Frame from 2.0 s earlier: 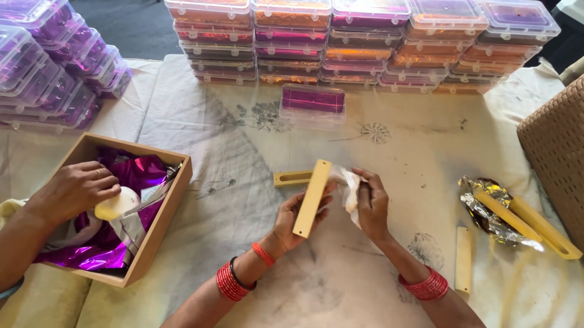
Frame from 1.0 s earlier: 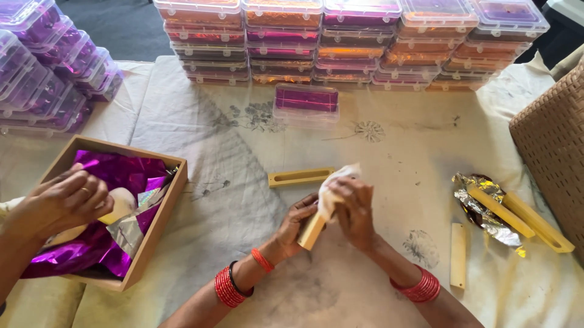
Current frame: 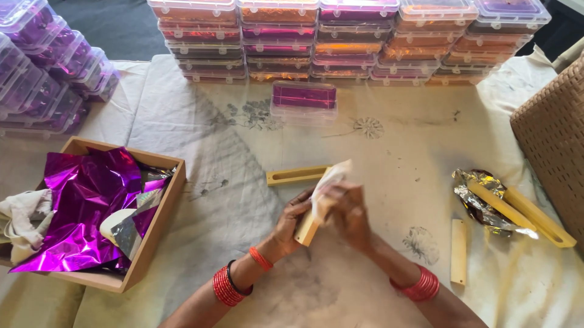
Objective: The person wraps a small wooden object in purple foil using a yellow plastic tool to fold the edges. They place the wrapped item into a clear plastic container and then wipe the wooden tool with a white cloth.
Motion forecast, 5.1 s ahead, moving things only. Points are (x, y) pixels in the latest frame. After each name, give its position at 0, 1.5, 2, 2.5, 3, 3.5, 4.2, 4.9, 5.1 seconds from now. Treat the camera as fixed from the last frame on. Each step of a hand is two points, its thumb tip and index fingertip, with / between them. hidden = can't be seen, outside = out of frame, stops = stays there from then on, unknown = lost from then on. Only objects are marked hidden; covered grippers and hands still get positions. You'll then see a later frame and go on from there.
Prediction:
yellow slotted wooden bar: (318, 211) (322, 209) (319, 205) (314, 202) (316, 205) (318, 205) (321, 205) (326, 212) (310, 194)
white wiping cloth: (328, 186) (328, 181) (333, 178) (335, 185) (332, 185) (331, 190) (339, 190) (342, 180) (304, 212)
left hand: (311, 199)/(321, 184) (310, 198)/(328, 197) (309, 192)/(325, 187) (305, 190)/(320, 184) (310, 194)/(321, 185) (313, 197)/(321, 184) (313, 196)/(322, 184) (317, 201)/(327, 196) (298, 196)/(309, 188)
right hand: (331, 208)/(321, 196) (329, 200)/(322, 185) (335, 193)/(332, 184) (341, 194)/(331, 182) (332, 194)/(333, 187) (328, 202)/(332, 198) (338, 192)/(341, 184) (346, 188)/(346, 180) (315, 224)/(315, 215)

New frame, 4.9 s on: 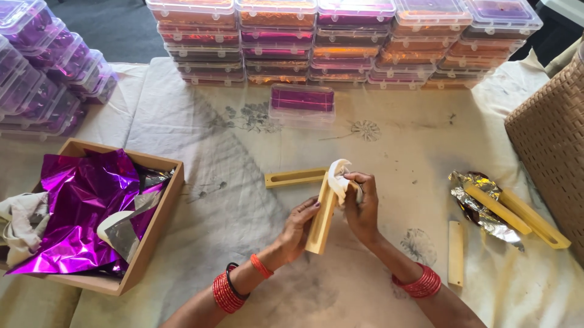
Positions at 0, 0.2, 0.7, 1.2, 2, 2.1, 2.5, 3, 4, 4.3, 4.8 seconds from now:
yellow slotted wooden bar: (324, 213) (309, 195) (315, 211) (318, 214) (312, 197) (315, 208) (307, 193) (307, 191) (317, 199) (325, 215) (311, 197)
white wiping cloth: (340, 181) (303, 213) (319, 191) (324, 190) (296, 225) (323, 193) (295, 224) (296, 224) (308, 213) (344, 181) (306, 220)
left hand: (315, 203)/(325, 197) (297, 198)/(308, 190) (311, 201)/(319, 188) (312, 202)/(320, 191) (305, 194)/(316, 186) (308, 196)/(320, 192) (299, 189)/(318, 191) (292, 184)/(314, 185) (285, 182)/(324, 192) (304, 193)/(331, 199) (305, 191)/(317, 191)
right hand: (344, 190)/(345, 182) (313, 224)/(313, 216) (326, 208)/(328, 198) (332, 204)/(331, 195) (311, 232)/(301, 224) (331, 204)/(326, 193) (308, 229)/(295, 222) (309, 235)/(300, 220) (312, 225)/(299, 217) (343, 194)/(335, 182) (314, 232)/(302, 219)

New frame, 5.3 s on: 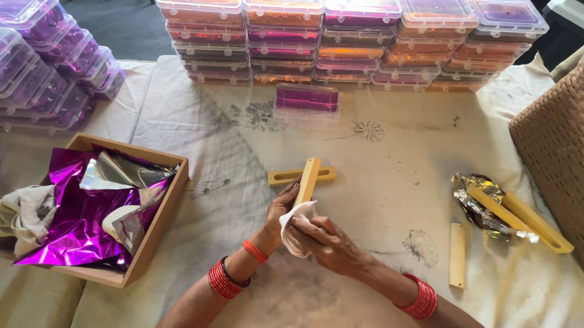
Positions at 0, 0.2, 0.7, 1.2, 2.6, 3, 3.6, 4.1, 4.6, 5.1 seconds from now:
yellow slotted wooden bar: (305, 192) (316, 210) (312, 208) (310, 207) (309, 197) (308, 199) (308, 195) (308, 194) (308, 195) (308, 200)
white wiping cloth: (297, 227) (333, 181) (331, 180) (322, 185) (297, 228) (307, 207) (300, 217) (299, 222) (299, 215) (338, 197)
left hand: (298, 187)/(309, 177) (308, 196)/(320, 188) (306, 192)/(318, 186) (304, 191)/(315, 186) (293, 181)/(320, 187) (301, 188)/(317, 190) (301, 188)/(319, 186) (299, 187)/(319, 185) (302, 189)/(319, 187) (301, 188)/(316, 180)
right hand: (313, 238)/(297, 225) (334, 201)/(328, 185) (332, 200)/(323, 184) (329, 207)/(317, 188) (308, 238)/(291, 221) (320, 225)/(307, 207) (311, 233)/(298, 216) (313, 229)/(301, 209) (309, 232)/(299, 216) (323, 221)/(318, 198)

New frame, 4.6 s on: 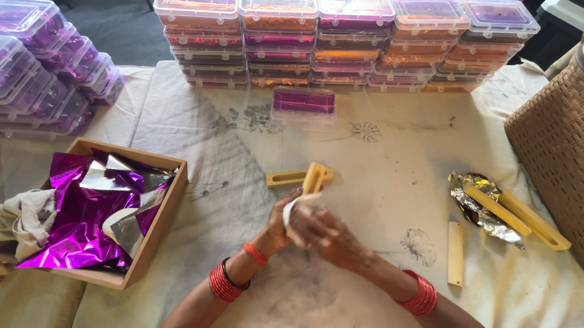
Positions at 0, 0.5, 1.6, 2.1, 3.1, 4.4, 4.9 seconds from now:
yellow slotted wooden bar: (307, 197) (307, 201) (318, 217) (319, 215) (301, 194) (320, 205) (318, 200)
white wiping cloth: (298, 217) (336, 198) (332, 184) (337, 184) (298, 223) (323, 193) (316, 198)
left hand: (301, 190)/(318, 188) (300, 189)/(315, 181) (311, 201)/(323, 196) (297, 187)/(329, 196) (297, 189)/(306, 181) (298, 193)/(318, 192) (299, 202)/(300, 177)
right hand: (309, 234)/(298, 218) (322, 222)/(317, 200) (339, 205)/(323, 188) (337, 200)/(330, 190) (310, 243)/(296, 214) (330, 209)/(317, 194) (325, 210)/(314, 192)

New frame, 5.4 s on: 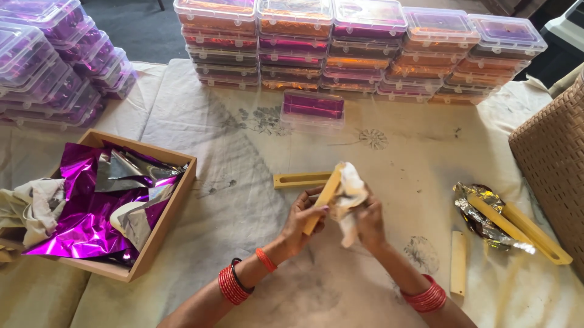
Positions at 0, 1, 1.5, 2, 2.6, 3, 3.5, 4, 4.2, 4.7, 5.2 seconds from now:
yellow slotted wooden bar: (324, 199) (260, 161) (254, 170) stops
yellow slotted wooden bar: (307, 179) (307, 179) (305, 182) (317, 179) (344, 197) (337, 189) (331, 181) (334, 185) (342, 189) (340, 191) (339, 195)
white wiping cloth: (349, 200) (355, 168) (353, 167) (358, 171) (365, 170) (326, 187) (322, 178) (324, 180) (362, 161) (360, 165) (359, 174)
left hand: (325, 208)/(325, 190) (270, 167)/(266, 155) (299, 185)/(290, 169) (320, 181)/(322, 182) (332, 197)/(347, 187) (311, 182)/(333, 183) (305, 181)/(329, 174) (312, 185)/(334, 174) (327, 193)/(340, 178) (325, 193)/(339, 178) (319, 185)/(341, 183)
right hand: (351, 202)/(346, 183) (349, 195)/(349, 174) (351, 191)/(350, 176) (368, 187)/(372, 169) (369, 190)/(368, 169) (344, 219)/(328, 204) (338, 210)/(329, 194) (345, 206)/(337, 187) (364, 195)/(356, 170) (359, 197)/(353, 171) (360, 196)/(358, 170)

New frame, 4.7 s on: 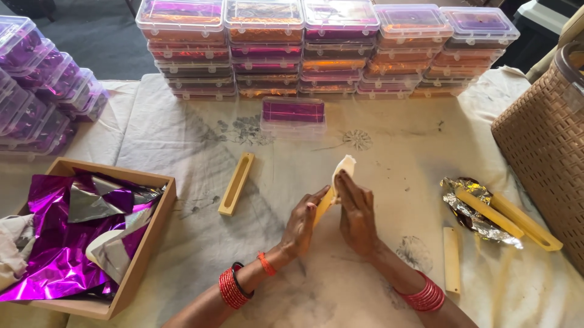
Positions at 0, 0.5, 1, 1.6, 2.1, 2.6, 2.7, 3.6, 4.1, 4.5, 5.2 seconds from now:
yellow slotted wooden bar: (326, 200) (326, 204) (312, 191) (321, 193) (323, 194) (325, 199) (319, 197) (326, 203) (317, 197) (326, 208) (322, 208)
white wiping cloth: (343, 173) (343, 182) (329, 194) (321, 215) (313, 224) (325, 214) (314, 225) (346, 190) (316, 211) (332, 190) (329, 199)
left hand: (309, 205)/(324, 187) (304, 196)/(327, 191) (297, 190)/(309, 180) (308, 194)/(322, 186) (311, 194)/(325, 186) (311, 195)/(327, 191) (308, 193)/(322, 188) (314, 198)/(327, 192) (311, 197)/(320, 188) (320, 206)/(331, 200) (315, 200)/(328, 195)
right hand: (345, 205)/(336, 180) (346, 204)/(341, 178) (341, 210)/(332, 199) (321, 228)/(316, 221) (320, 228)/(317, 222) (333, 213)/(328, 202) (323, 232)/(313, 222) (352, 192)/(353, 185) (326, 226)/(318, 219) (332, 215)/(328, 205) (327, 218)/(320, 204)

